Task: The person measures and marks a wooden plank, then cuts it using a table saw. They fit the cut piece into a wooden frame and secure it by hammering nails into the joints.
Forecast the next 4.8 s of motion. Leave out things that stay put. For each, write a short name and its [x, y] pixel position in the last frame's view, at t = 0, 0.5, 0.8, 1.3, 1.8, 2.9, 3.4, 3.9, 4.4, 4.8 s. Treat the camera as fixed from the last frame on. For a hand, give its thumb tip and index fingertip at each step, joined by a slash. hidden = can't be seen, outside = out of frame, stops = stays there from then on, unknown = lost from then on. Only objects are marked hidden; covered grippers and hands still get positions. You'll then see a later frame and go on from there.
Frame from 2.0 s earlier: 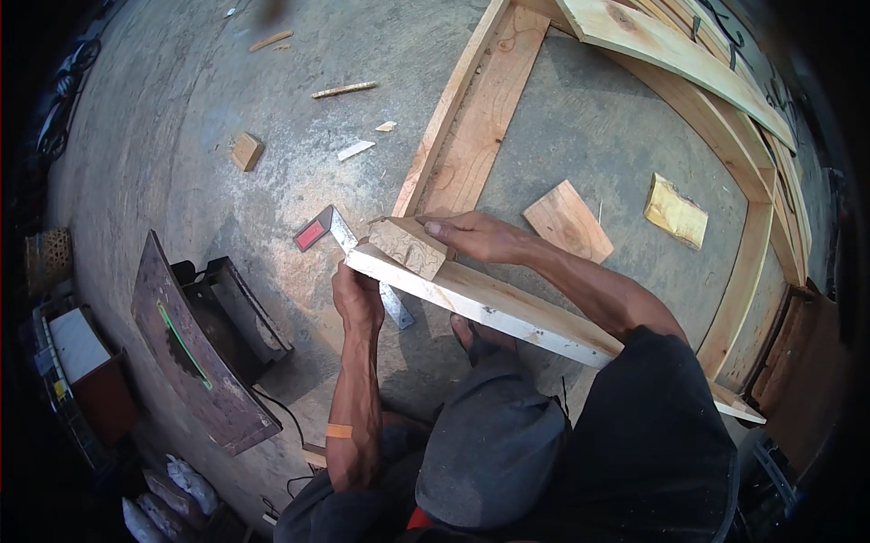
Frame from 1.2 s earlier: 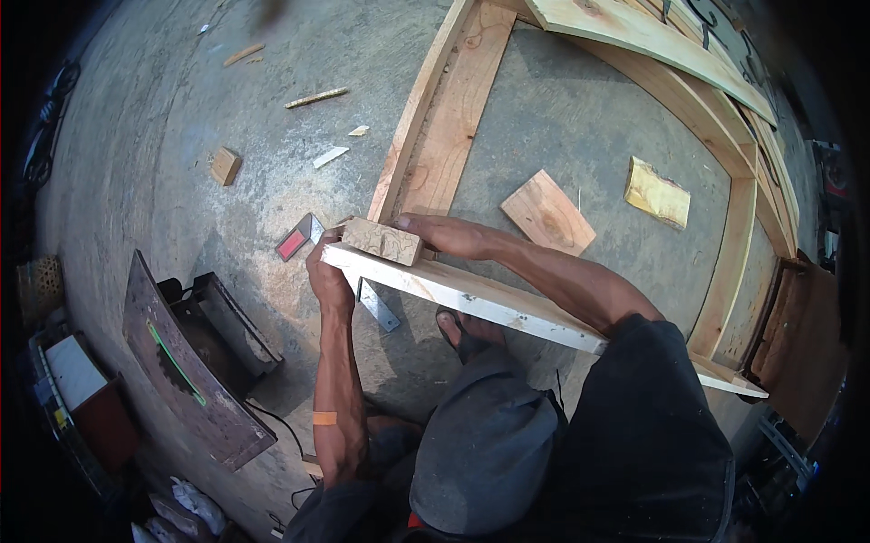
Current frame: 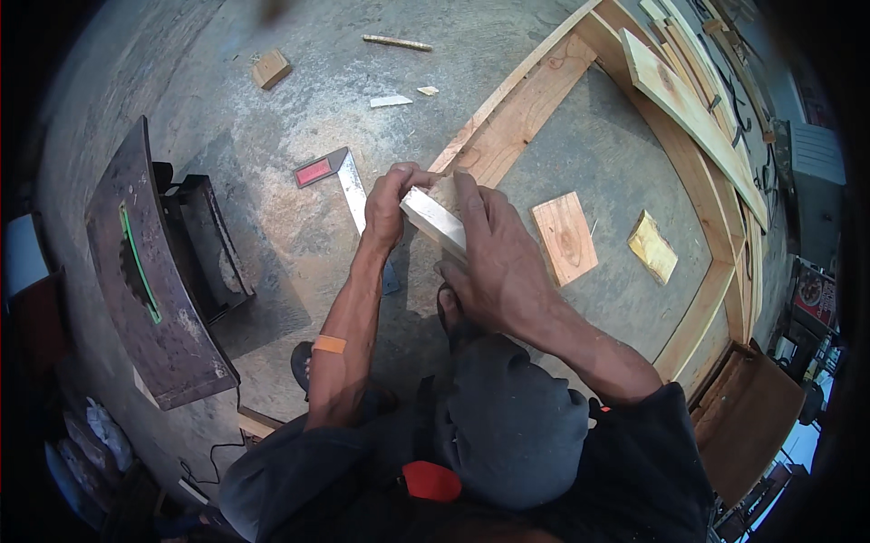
short wooden block: [443, 194] [473, 192] [467, 194] [465, 215] [443, 230] [424, 228] [444, 219] [399, 147] [429, 162] [404, 248]
left hand: [397, 164]/[431, 174] [415, 160]/[438, 179] [411, 166]/[446, 175] [422, 179]/[456, 197] [410, 189]/[447, 209] [436, 206]/[423, 217] [390, 196]/[398, 204] [421, 171]/[427, 183] [493, 352]/[496, 342] [471, 342]/[493, 336]
right hand: [451, 264]/[468, 174] [461, 249]/[474, 175] [458, 246]/[471, 173] [474, 229]/[494, 163] [442, 147]/[462, 127] [435, 279]/[454, 218] [440, 230]/[463, 185] [665, 479]/[675, 473] [540, 472]/[539, 466] [596, 461]/[610, 463]

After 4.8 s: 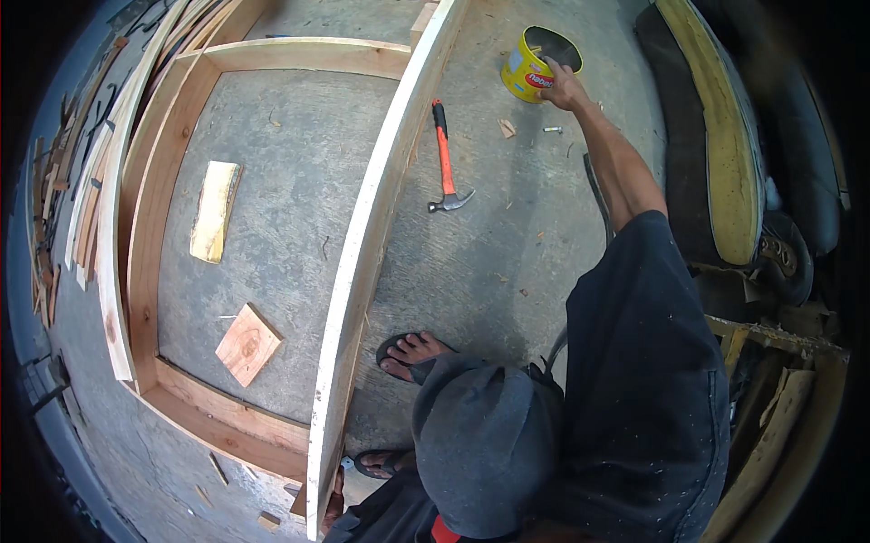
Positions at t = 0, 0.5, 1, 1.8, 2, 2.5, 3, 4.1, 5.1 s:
short wooden block: [299, 501] [300, 505] [296, 504] [313, 483] [314, 479] [327, 472] [313, 472] outside outside
yellow can of nails: [541, 65] [506, 217] [494, 238] stops
orange-handled claw hammer: [446, 163] [446, 163] [446, 163] [439, 189] [443, 186] [482, 158] [367, 200] outside outside
left hand: [389, 367]/[380, 342] [385, 376]/[379, 353] [384, 369]/[384, 352] [367, 348]/[376, 326] [317, 415]/[318, 395] [329, 478]/[322, 463] [301, 473]/[285, 463] outside outside
right hand: [544, 88]/[544, 59] [529, 264]/[530, 255] [488, 223]/[485, 220] [460, 171]/[448, 165] [452, 167]/[434, 159] [507, 149]/[495, 143] [421, 250]/[411, 240] outside unknown

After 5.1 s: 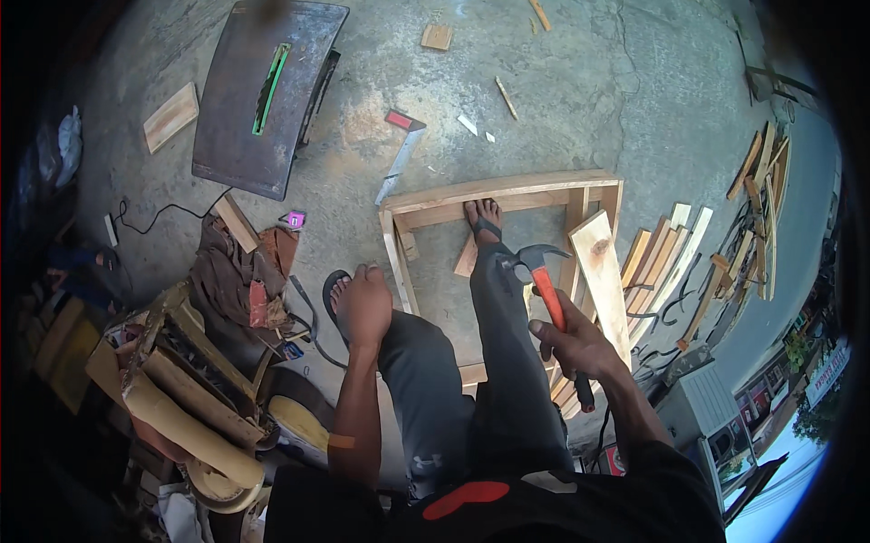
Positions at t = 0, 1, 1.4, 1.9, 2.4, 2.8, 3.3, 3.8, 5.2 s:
short wooden block: [406, 244] [397, 243] [397, 243] [394, 241] [392, 235] stops
orange-handled claw hammer: [548, 295] [524, 227] [476, 234] [416, 245] [418, 250] [435, 237] [415, 240] [413, 244] [409, 196]
left hand: [383, 267]/[374, 276] [401, 261]/[377, 270] [400, 261]/[377, 269] [397, 262]/[379, 271] [405, 246]/[374, 245] [400, 251]/[370, 244] [395, 252]/[367, 245] [389, 247]/[369, 246] [394, 204]/[391, 201]
right hand: [532, 326]/[542, 295] [513, 253]/[521, 241] [473, 248]/[470, 256] [416, 251]/[418, 258] [411, 263]/[411, 270] [420, 249]/[419, 256] [413, 251]/[414, 257] [405, 252]/[406, 264] [414, 216]/[419, 210]

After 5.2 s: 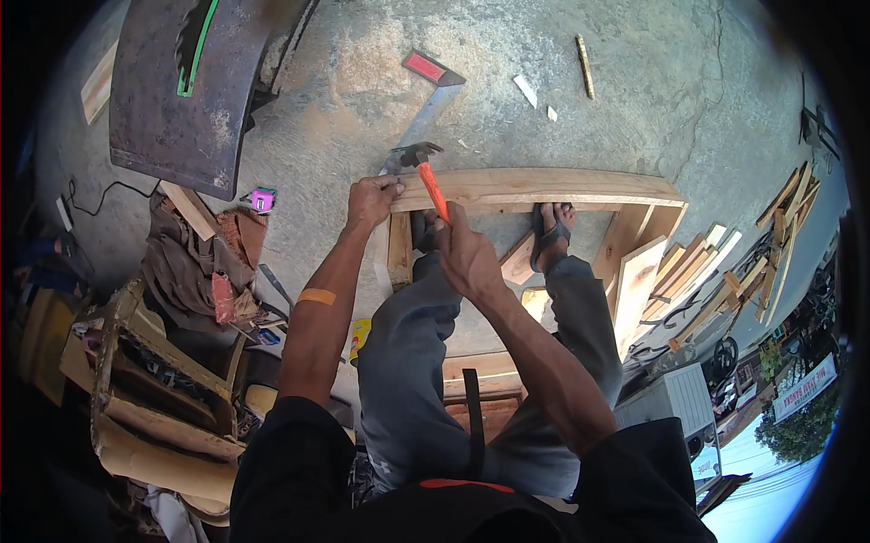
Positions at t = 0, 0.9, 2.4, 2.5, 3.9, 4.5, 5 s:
orange-handled claw hammer: [434, 191] [459, 219] [434, 188] [442, 171] [480, 257] [542, 224] [551, 247]
left hand: [402, 186]/[397, 180] [407, 285]/[376, 263] [409, 285]/[389, 260] [409, 284]/[388, 260] [422, 270]/[393, 251] [377, 312]/[364, 315] [375, 317]/[374, 317]
right hand: [440, 225]/[447, 214] [467, 256]/[471, 235] [450, 212]/[458, 202] [452, 199]/[459, 191] [461, 278]/[459, 289] [549, 254]/[556, 256] [554, 275]/[566, 277]

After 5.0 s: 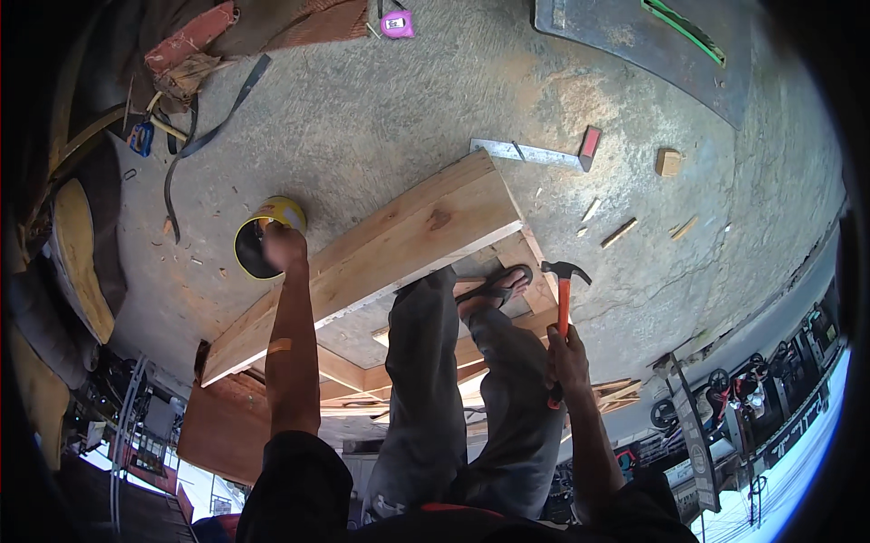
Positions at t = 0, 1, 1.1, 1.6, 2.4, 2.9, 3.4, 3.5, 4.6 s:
short wooden block: hidden hidden hidden hidden [499, 230] [499, 230] [499, 230] [499, 230] [504, 207]
yellow can of nails: [269, 236] [337, 172] stops
orange-handled claw hammer: [563, 310] [573, 332] [573, 333] [574, 331] [545, 337] [545, 244] [539, 195] [557, 190] [540, 229]
left hand: [286, 224]/[282, 223] [322, 167]/[317, 169] [324, 172]/[319, 173] [320, 164]/[314, 176] [494, 145]/[491, 139] [490, 165]/[482, 153] [486, 166]/[482, 156] [483, 166]/[479, 157] [492, 208]/[469, 182]
right hand: [552, 328]/[552, 334] [563, 355]/[561, 358] [562, 356]/[561, 360] [562, 356]/[561, 359] [532, 361]/[525, 363] [534, 272]/[530, 274] [531, 221]/[530, 225] [540, 217]/[539, 224] [533, 253]/[528, 259]

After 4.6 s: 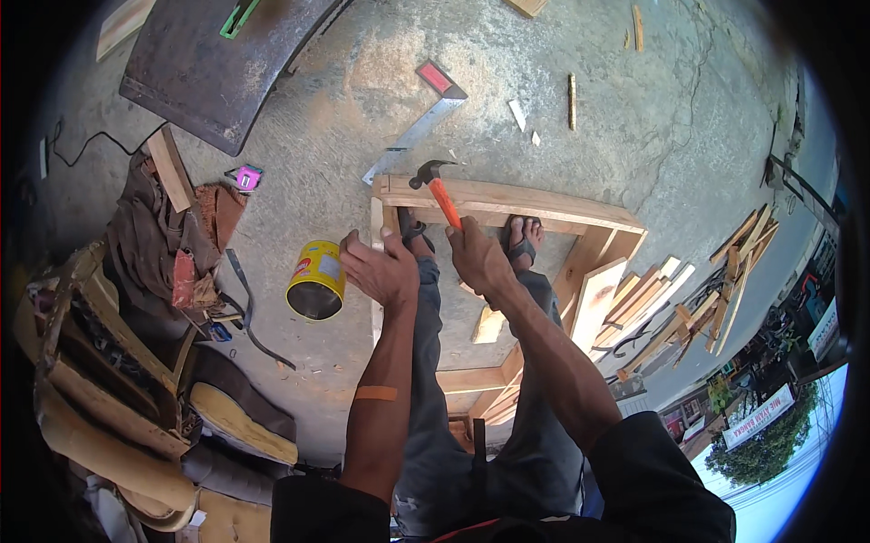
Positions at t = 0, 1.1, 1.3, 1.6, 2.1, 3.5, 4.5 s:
orange-handled claw hammer: [444, 202] [426, 247] [427, 245] [425, 133] [416, 177] [423, 189] [423, 186]
left hand: [389, 230]/[354, 233] [377, 230]/[351, 227] [375, 231]/[354, 231] [380, 233]/[361, 234] [382, 229]/[367, 230] [385, 232]/[370, 233] [388, 224]/[375, 226]
right hand: [450, 229]/[463, 232] [429, 263]/[422, 280] [434, 257]/[435, 265] [430, 182]/[441, 181] [433, 177]/[446, 180] [426, 197]/[445, 209] [430, 188]/[452, 201]

